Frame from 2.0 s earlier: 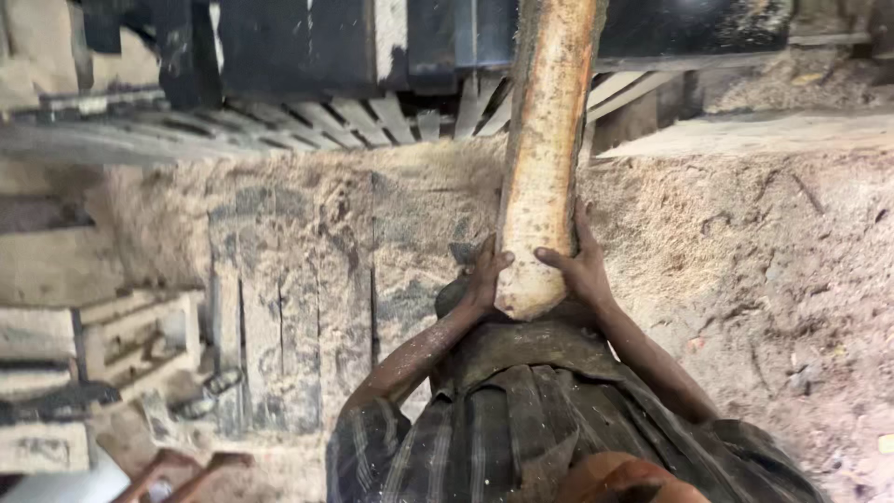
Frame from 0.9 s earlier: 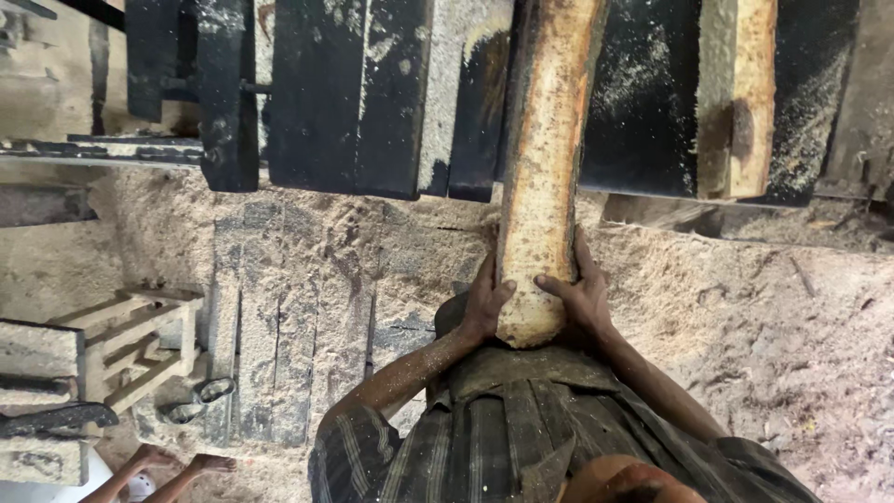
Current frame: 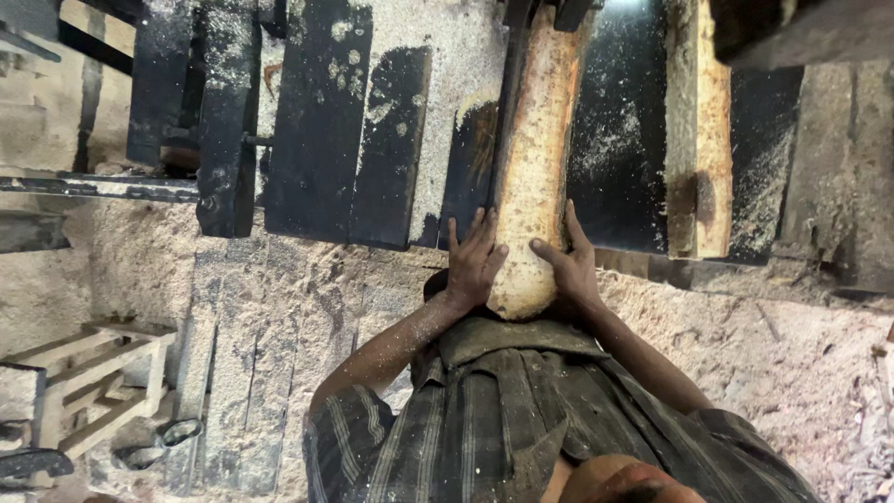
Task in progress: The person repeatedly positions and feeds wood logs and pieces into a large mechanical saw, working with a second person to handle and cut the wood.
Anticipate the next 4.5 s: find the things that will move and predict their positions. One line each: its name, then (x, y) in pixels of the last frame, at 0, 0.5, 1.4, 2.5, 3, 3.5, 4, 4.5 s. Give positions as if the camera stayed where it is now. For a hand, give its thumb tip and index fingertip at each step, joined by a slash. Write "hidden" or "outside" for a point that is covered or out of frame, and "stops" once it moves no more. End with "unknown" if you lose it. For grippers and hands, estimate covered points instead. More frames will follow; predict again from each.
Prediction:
thick pale sawn log: (539, 151) (546, 110) (570, 54) hidden hidden (721, 118) stops
narrow forked wood piece: (697, 126) (697, 126) (697, 126) (685, 126) (535, 250) (505, 178) (515, 99) (540, 121)
left hand: (502, 246)/(490, 209) (509, 180)/(495, 144) (507, 151)/(498, 119) (511, 192)/(490, 162) (514, 350)/(501, 314) (517, 295)/(457, 231) (509, 264)/(462, 196) (512, 237)/(474, 174)
right hand: (533, 246)/(572, 202) (542, 178)/(577, 140) (559, 110)/(583, 86) (663, 109)/(693, 88) (491, 307)/(552, 255) (468, 220)/(525, 169) (472, 192)/(528, 140) (498, 160)/(536, 126)

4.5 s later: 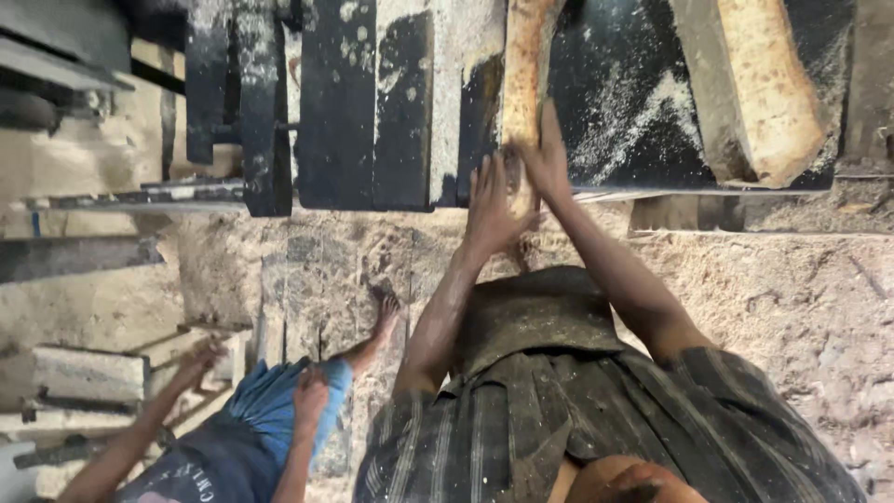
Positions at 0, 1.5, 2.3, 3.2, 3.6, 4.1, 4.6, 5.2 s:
thick pale sawn log: (747, 84) (709, 52) (537, 235) (538, 103) (531, 73) (537, 51) (541, 54) (538, 12)
narrow forked wood piece: (525, 84) outside stops
left hand: (536, 217)/(492, 159) (525, 143)/(502, 100) (526, 345)/(519, 300) (525, 216)/(497, 171) (519, 157)/(494, 117) (534, 175)/(496, 116) (549, 213)/(496, 143) (533, 109)/(494, 34)
right hand: (514, 142)/(550, 105) (688, 27)/outside (515, 286)/(567, 222) (517, 161)/(572, 106) (513, 105)/(570, 50) (527, 107)/(567, 54) (540, 151)/(570, 118) (548, 33)/(574, 0)

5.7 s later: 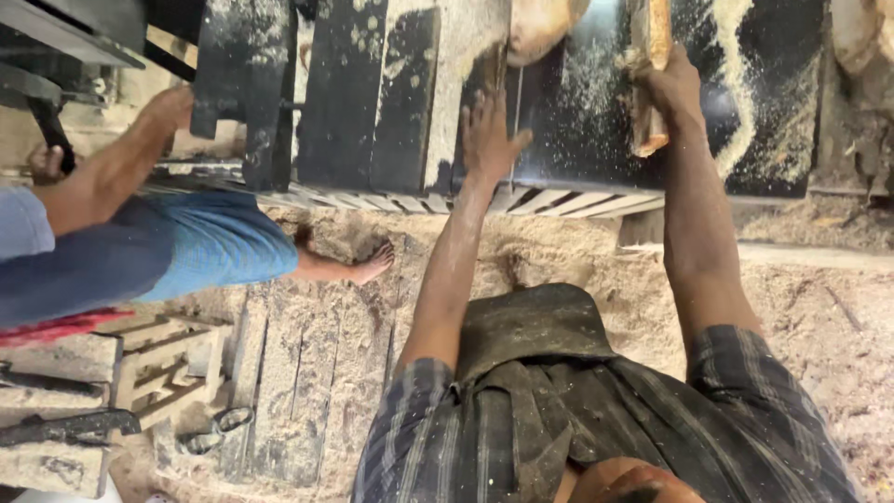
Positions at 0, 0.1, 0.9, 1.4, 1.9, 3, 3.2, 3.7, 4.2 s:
thick pale sawn log: (542, 25) (542, 25) (542, 25) (542, 25) (542, 25) (542, 25) (542, 25) (655, 129) (530, 222)
narrow forked wood piece: (650, 67) (640, 98) (517, 157) (523, 110) (527, 84) (550, 45) (537, 42) hidden hidden
left hand: (531, 134)/(494, 87) (545, 183)/(512, 134) (528, 296)/(489, 244) (526, 256)/(491, 212) (541, 228)/(499, 163) (518, 137)/(524, 112) (514, 109)/(520, 89) (567, 231)/(536, 189) (517, 334)/(508, 292)
right hand: (632, 69)/(665, 47) (625, 100)/(649, 90) (485, 241)/(530, 186) (492, 202)/(536, 164) (494, 152)/(542, 111) (527, 105)/(557, 80) (548, 96)/(585, 40) (629, 131)/(687, 91) (501, 309)/(554, 247)

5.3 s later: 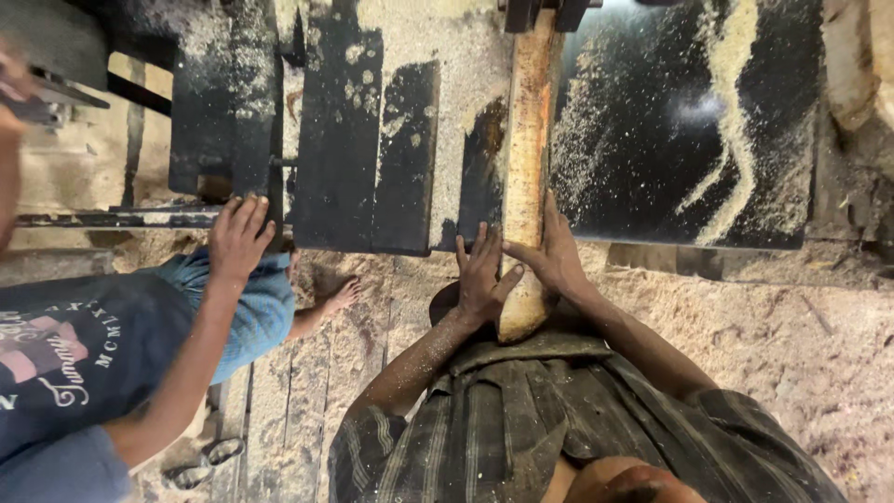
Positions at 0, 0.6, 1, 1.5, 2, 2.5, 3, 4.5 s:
thick pale sawn log: (528, 168) (522, 139) (519, 142) (522, 158) (516, 99) (698, 152) stops
curved bark-covered log: (855, 63) (855, 63) (855, 63) (855, 63) (855, 63) (855, 63) hidden (506, 290)
left hand: (521, 267)/(497, 227) (517, 209)/(496, 175) (536, 302)/(495, 236) (530, 253)/(500, 197) (519, 197)/(508, 134) (522, 252)/(476, 203) (515, 266)/(485, 228) (513, 416)/(519, 397)
right hand: (506, 248)/(554, 190) (508, 193)/(551, 138) (535, 227)/(548, 197) (555, 188)/(559, 167) (555, 120)/(561, 97) (707, 134)/(755, 111) unknown

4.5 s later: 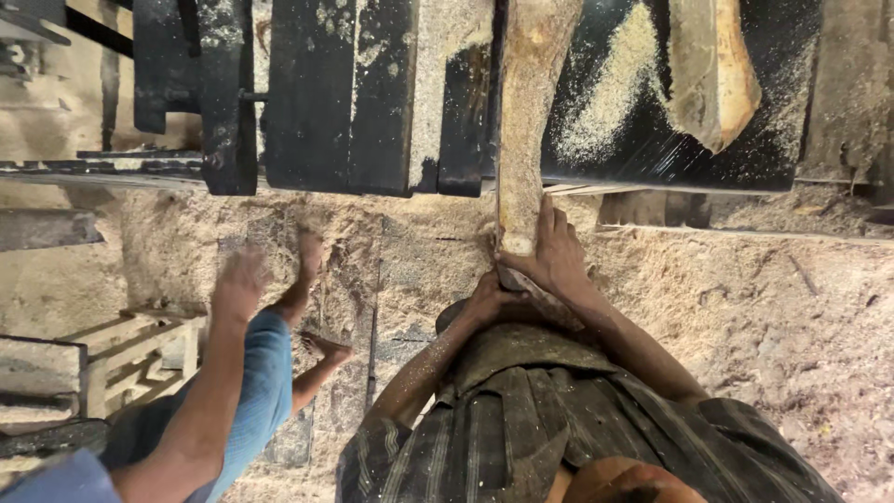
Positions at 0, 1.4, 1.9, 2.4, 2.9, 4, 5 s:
thick pale sawn log: (710, 67) (710, 67) (710, 67) (710, 67) hidden (513, 123) (526, 90)
curved bark-covered log: (525, 133) (549, 35) (556, 13) outside outside (699, 33) (699, 33)
left hand: (522, 300)/(528, 284) (549, 170)/(508, 98) (554, 126)/(515, 50) (560, 105)/(519, 56) (562, 204)/(545, 165) (538, 257)/(487, 200) (539, 208)/(492, 152)
right hand: (498, 261)/(552, 195) (560, 183)/(594, 109) (567, 130)/(600, 60) (562, 59)/outside outside (488, 176)/(524, 104) (500, 153)/(546, 106)

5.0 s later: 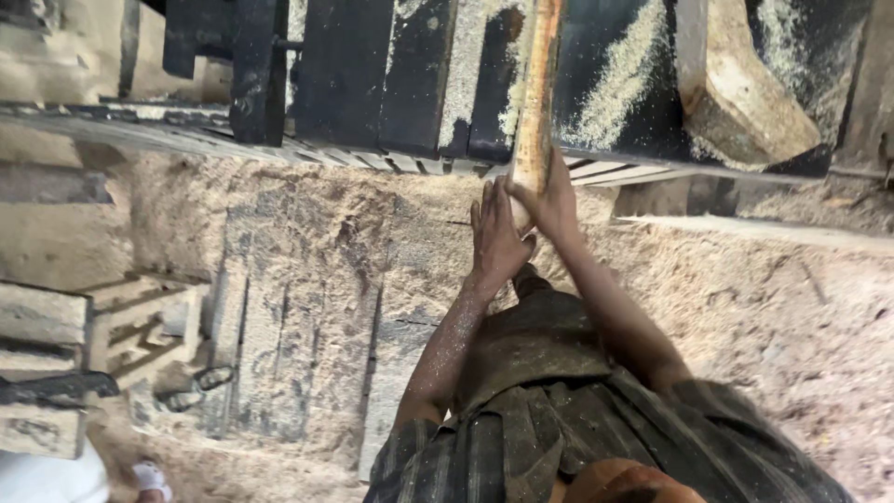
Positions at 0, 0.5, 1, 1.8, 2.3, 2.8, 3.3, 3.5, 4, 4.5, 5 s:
thick pale sawn log: (536, 105) (552, 40) outside (533, 13) hidden hidden hidden hidden hidden hidden hidden
curved bark-covered log: (726, 77) (726, 77) (726, 77) (726, 77) (686, 102) (531, 166) (531, 140) (530, 106) (535, 61) (535, 44) (557, 19)
left hand: (543, 238)/(498, 178) (560, 190)/(517, 134) (563, 113)/(527, 53) (525, 63)/(488, 2) (531, 157)/(489, 107) (527, 299)/(519, 277) (517, 278)/(515, 256) (516, 271)/(510, 230) (514, 216)/(491, 153) (522, 158)/(496, 88) (530, 116)/(513, 52)
right hand: (506, 181)/(557, 134) (539, 139)/(568, 115) (548, 51)/(581, 29) (564, 93)/(569, 61) (638, 79)/(690, 26) (508, 248)/(552, 193) (507, 217)/(546, 168) (503, 199)/(546, 147) (527, 210)/(558, 137) (559, 152)/(575, 112) (594, 92)/(601, 81)

